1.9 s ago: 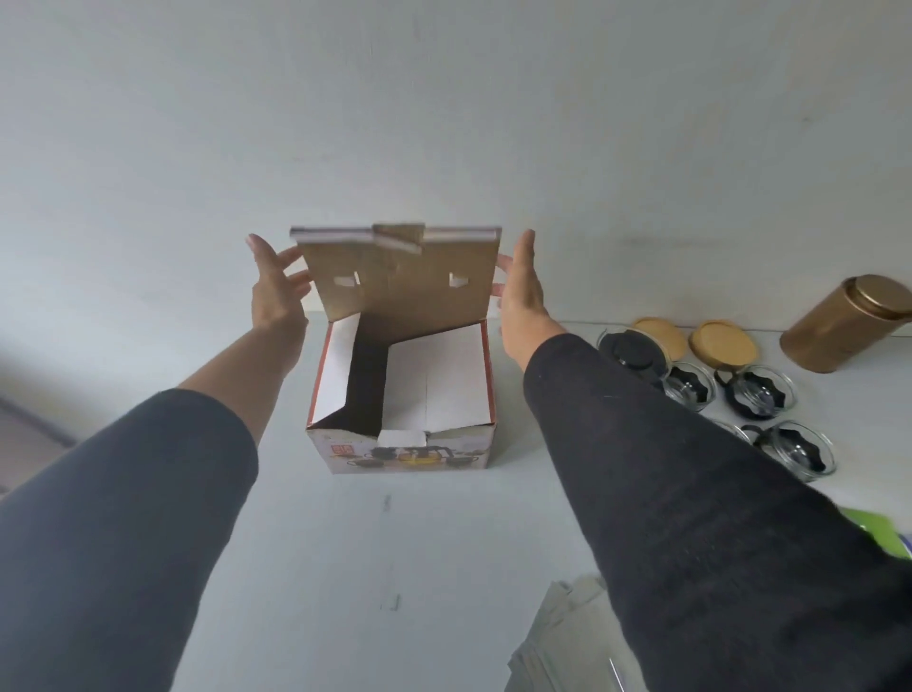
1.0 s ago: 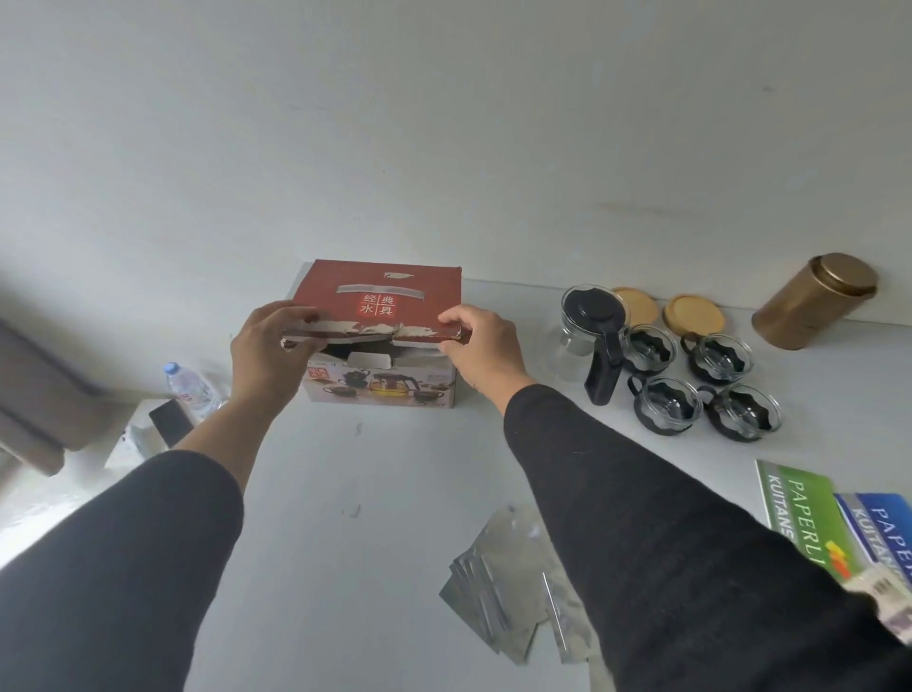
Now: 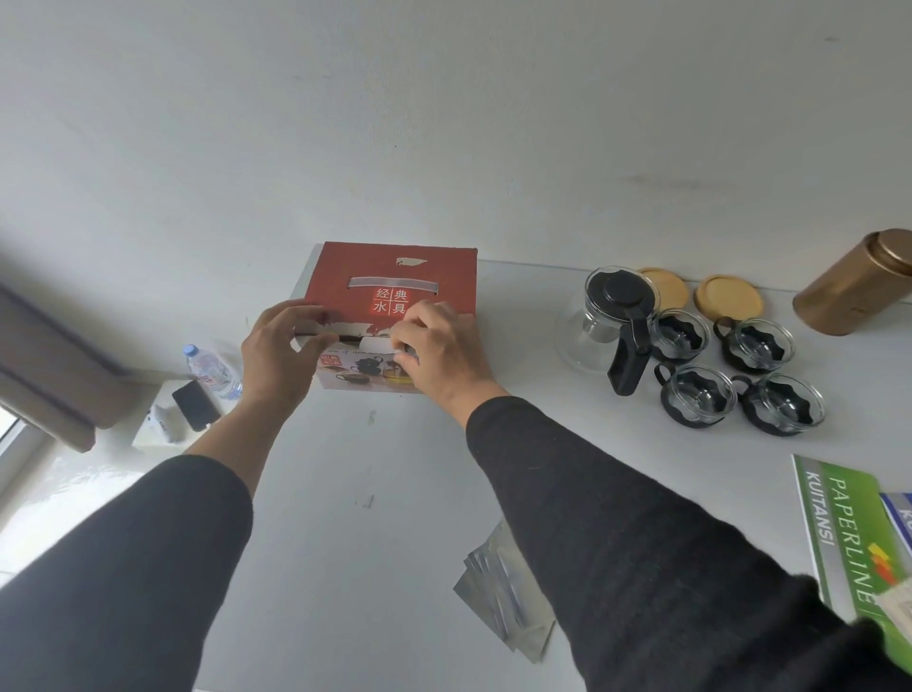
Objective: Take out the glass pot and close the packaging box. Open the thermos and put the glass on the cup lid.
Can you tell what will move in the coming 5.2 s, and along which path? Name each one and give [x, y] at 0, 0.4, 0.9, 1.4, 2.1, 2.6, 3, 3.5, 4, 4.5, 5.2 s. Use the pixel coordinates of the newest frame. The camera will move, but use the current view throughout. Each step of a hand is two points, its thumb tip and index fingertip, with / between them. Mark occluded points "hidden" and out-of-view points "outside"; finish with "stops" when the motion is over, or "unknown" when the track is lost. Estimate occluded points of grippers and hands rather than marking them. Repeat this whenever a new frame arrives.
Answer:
red cardboard box: [390, 315] [391, 314] [404, 295] [410, 261] stops
bronze canister lid: [896, 248] [896, 248] [896, 248] [896, 248] [896, 248] [896, 248] [896, 248] [895, 249] [875, 253] [904, 238] outside
left hand: [331, 335]/[327, 312] [331, 335]/[326, 311] [352, 301]/[344, 278] [361, 246]/[357, 232] [457, 189]/[448, 186] [728, 238]/[702, 229] [814, 247]/[785, 230] [885, 306]/[830, 257] [905, 304]/[846, 268] [896, 313]/[846, 263] [812, 368]/[800, 322]
right hand: [406, 362]/[404, 355] [403, 361]/[400, 350] [438, 316]/[434, 275] [452, 267]/[437, 233] [586, 254]/[599, 207] [847, 304]/[869, 252] outside [908, 247]/outside [870, 255]/[895, 236] [895, 236]/[905, 225] [905, 367]/[906, 352]

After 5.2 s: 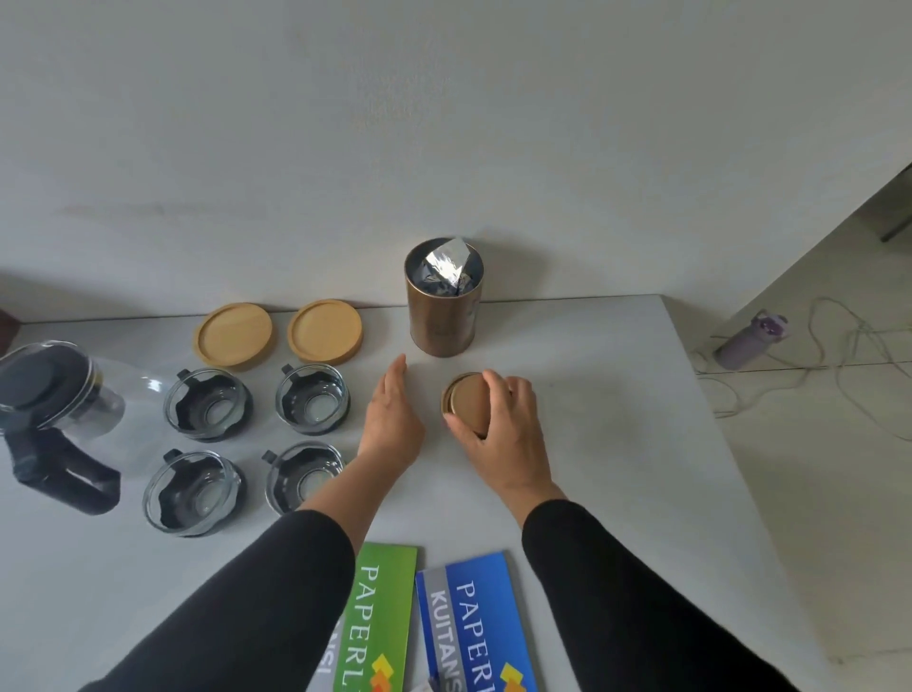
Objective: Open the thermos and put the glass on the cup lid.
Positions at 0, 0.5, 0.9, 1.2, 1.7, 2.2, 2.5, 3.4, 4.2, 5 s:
bronze canister lid: [472, 402] [447, 437] stops
glass cup with black handle: [312, 398] [312, 398] [312, 398] [312, 398] [304, 388] [399, 414] [401, 454] [407, 465] [407, 465] [403, 452]
round wooden coaster: [325, 330] [325, 330] [325, 330] [325, 330] [325, 330] [325, 330] [325, 330] [306, 332] [293, 419] [285, 431]
left hand: [399, 410]/[394, 352] [399, 394]/[396, 362] [181, 491]/[191, 467] [131, 576]/[106, 564] [149, 556]/[117, 556] [144, 558]/[113, 557] [145, 558]/[113, 559] [153, 548]/[122, 547] stops
right hand: [447, 410]/[486, 377] [430, 421]/[465, 366] [341, 436]/[393, 375] [258, 434]/[319, 367] [262, 423]/[305, 349] [363, 444]/[393, 378] [370, 496]/[390, 415] [289, 352]/[331, 303] [317, 442]/[285, 372] [358, 509]/[393, 408]

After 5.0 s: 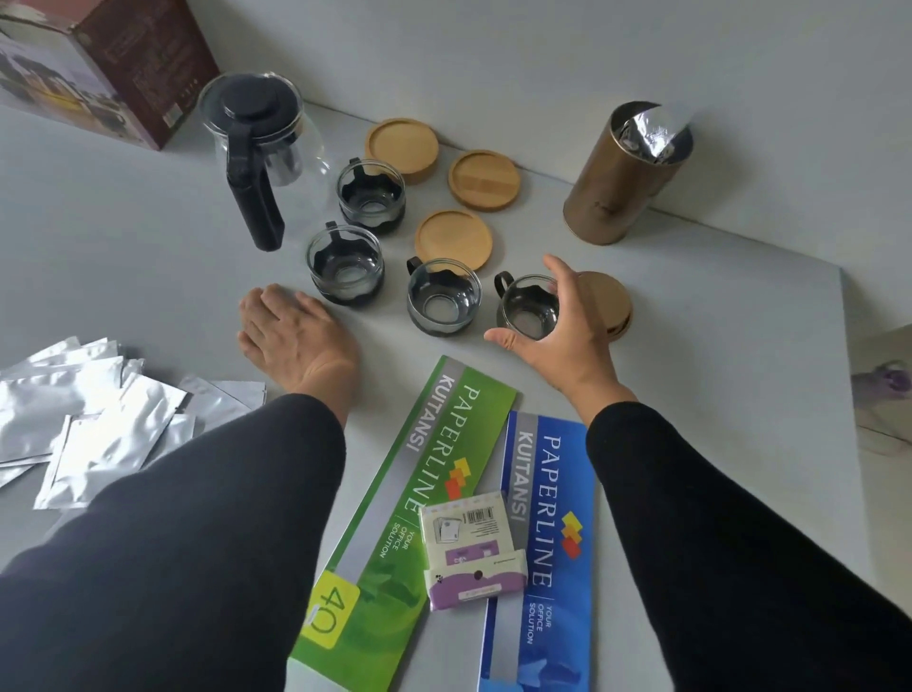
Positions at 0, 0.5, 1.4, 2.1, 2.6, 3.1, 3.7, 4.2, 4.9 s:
glass cup with black handle: [530, 307] [533, 211] [490, 152] stops
glass cup with black handle: [443, 295] [443, 295] [443, 295] [444, 267] [456, 210] [460, 225] [442, 225] stops
glass cup with black handle: [370, 194] [370, 194] [370, 194] [370, 194] [370, 194] [370, 194] [363, 188] [388, 157] [433, 316]
right hand: [486, 330]/[544, 256] [484, 224]/[545, 160] [455, 144]/[497, 110] [424, 296]/[439, 226] [436, 241]/[458, 165] [442, 257]/[465, 176] [328, 202]/[367, 122] [352, 178]/[392, 92] [403, 344]/[426, 260]

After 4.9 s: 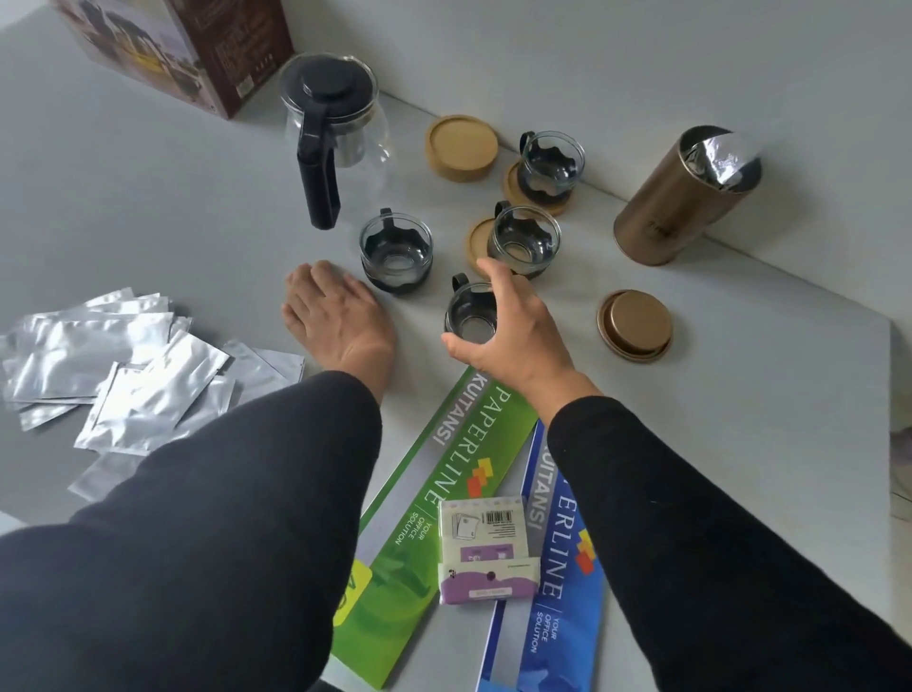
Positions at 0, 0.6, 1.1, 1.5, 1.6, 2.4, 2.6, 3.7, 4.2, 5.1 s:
glass cup with black handle: [475, 314] [483, 323] [483, 323] [483, 323] [483, 323] [483, 323] [483, 323] [475, 130] [460, 126] [467, 131]
round wooden coaster: [462, 146] [462, 146] [454, 142] [444, 150] [438, 171] [423, 203] [427, 215] stops
right hand: [444, 338]/[477, 258] [452, 176]/[472, 135] [426, 160]/[473, 121] [421, 174]/[462, 121] [419, 196]/[447, 136] [399, 207]/[416, 168] [400, 265]/[423, 202] [446, 146]/[477, 87] [439, 136]/[462, 87] [366, 256]/[401, 200]

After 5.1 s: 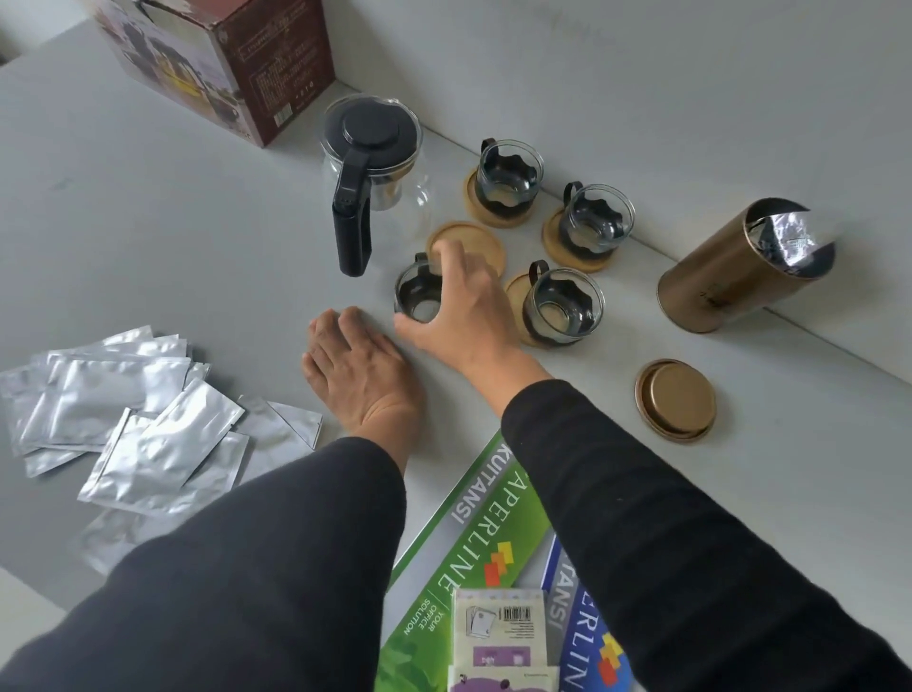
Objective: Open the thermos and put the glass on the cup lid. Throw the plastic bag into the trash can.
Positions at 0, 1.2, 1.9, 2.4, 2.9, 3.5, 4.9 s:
glass cup with black handle: [423, 294] [462, 251] stops
bunch of silver plastic bags: [154, 435] [154, 435] [154, 435] [159, 466] [165, 473] [164, 467] outside
left hand: [367, 333]/[351, 316] [371, 340]/[356, 323] [304, 298]/[314, 302] [154, 405]/[123, 343] [171, 456]/[123, 397] [169, 464]/[187, 442] outside
right hand: [395, 313]/[436, 254] [434, 273]/[473, 202] [395, 350]/[465, 311] [213, 473]/[349, 450] [173, 490]/[293, 462] [197, 475]/[271, 454] outside

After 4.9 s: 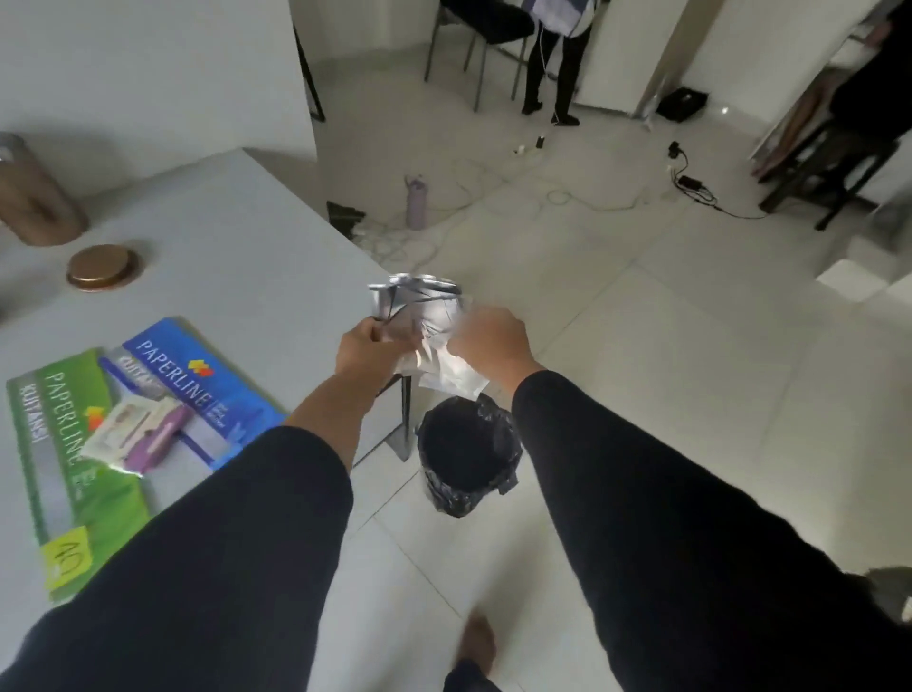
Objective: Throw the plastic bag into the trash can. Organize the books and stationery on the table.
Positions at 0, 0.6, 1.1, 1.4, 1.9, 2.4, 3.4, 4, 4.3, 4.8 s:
bunch of silver plastic bags: [428, 328] [489, 403] hidden hidden hidden hidden hidden hidden hidden hidden
green Paperline receipt book: [74, 464] [74, 464] [74, 464] [74, 464] [74, 464] [87, 468] [79, 465] [208, 409] [217, 418] [218, 409]
blue Paperline receipt book: [200, 388] [200, 388] [200, 388] [200, 388] [200, 388] [200, 388] [200, 388] [287, 422] [211, 360] [206, 345]
small white and purple stationery pack: [137, 434] [137, 434] [137, 434] [137, 434] [137, 434] [133, 436] [71, 439] [187, 392] [222, 416] [219, 402]
left hand: [422, 334]/[402, 338] [471, 403]/[460, 395] [464, 428]/[460, 407] [476, 365]/[478, 341] [242, 317]/[252, 296] [19, 474]/[11, 490] outside/[19, 445] [138, 395]/[140, 400] [167, 419]/[175, 423] [180, 381]/[178, 399]
right hand: [459, 340]/[473, 342] [505, 417]/[502, 422] [504, 425]/[506, 413] [523, 343]/[525, 339] [316, 283]/[326, 284] [117, 424]/[143, 417] [49, 428]/[100, 419] [171, 373]/[205, 365] [221, 384]/[238, 374] [199, 382]/[208, 374]

